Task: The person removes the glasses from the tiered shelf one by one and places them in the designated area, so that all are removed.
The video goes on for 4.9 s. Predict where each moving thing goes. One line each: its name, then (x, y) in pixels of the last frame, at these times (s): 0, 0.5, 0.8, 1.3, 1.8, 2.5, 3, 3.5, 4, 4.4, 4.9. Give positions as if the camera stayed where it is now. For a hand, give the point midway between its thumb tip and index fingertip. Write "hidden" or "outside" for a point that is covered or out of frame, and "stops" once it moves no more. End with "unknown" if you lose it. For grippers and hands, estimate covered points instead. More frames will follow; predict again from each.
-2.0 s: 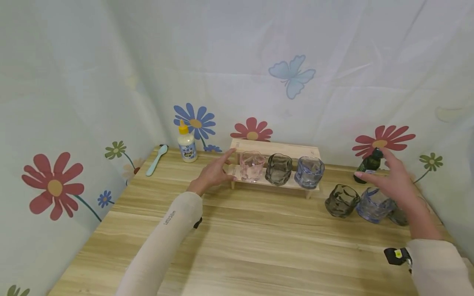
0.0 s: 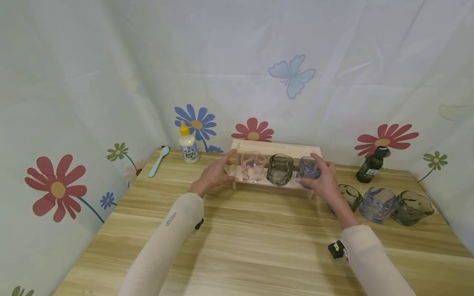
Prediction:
blue faceted glass: (310, 171) (310, 171) (310, 171) (311, 172) (316, 174) (324, 184) (334, 200) (340, 213) (344, 223) stops
right hand: (299, 165) (298, 167) (299, 167) (300, 168) (305, 169) (313, 179) (322, 196) (329, 209) (331, 220) (334, 223) (335, 224)

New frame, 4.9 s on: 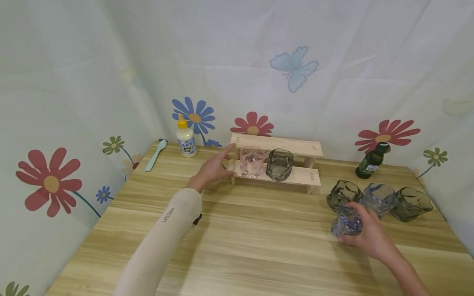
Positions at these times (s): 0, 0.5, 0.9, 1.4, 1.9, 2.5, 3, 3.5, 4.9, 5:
right hand: (334, 220) (334, 220) (340, 214) (334, 182) (298, 168) (276, 161) (269, 159) (268, 160) (272, 162) (274, 161)

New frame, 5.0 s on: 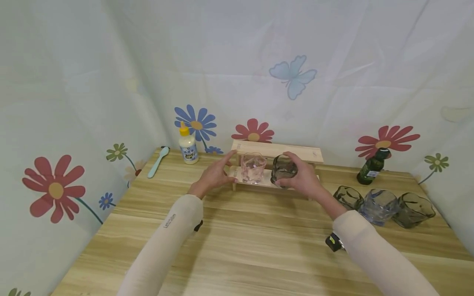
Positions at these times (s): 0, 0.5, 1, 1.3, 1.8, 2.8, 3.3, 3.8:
smoky gray faceted glass: (284, 170) (297, 171) (320, 178) (334, 183) (367, 196) (403, 223) (396, 229) (391, 231)
right hand: (274, 167) (286, 167) (307, 171) (323, 176) (352, 188) (391, 213) (385, 220) (381, 221)

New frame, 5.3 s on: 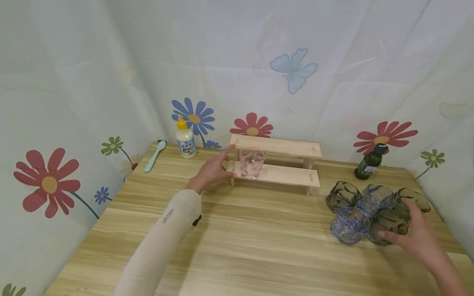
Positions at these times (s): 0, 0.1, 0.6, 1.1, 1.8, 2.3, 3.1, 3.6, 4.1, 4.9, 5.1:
pink faceted glass: (253, 164) (253, 164) (253, 164) (253, 164) (253, 164) (251, 163) (251, 163) (251, 164) (256, 166) (272, 164) (282, 165)
right hand: (383, 209) (383, 204) (342, 176) (291, 161) (251, 159) (244, 159) (242, 158) (242, 160) (246, 163) (264, 161) (273, 161)

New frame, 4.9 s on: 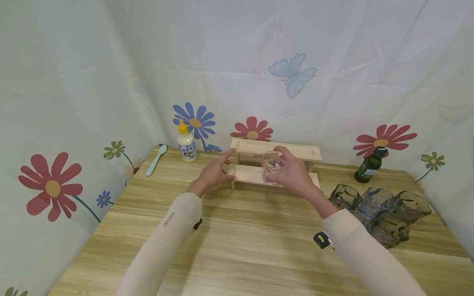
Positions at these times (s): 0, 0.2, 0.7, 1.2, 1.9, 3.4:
pink faceted glass: (273, 167) (282, 168) (314, 170) (354, 182) (409, 201) hidden
right hand: (264, 164) (273, 164) (303, 165) (342, 175) (396, 189) unknown

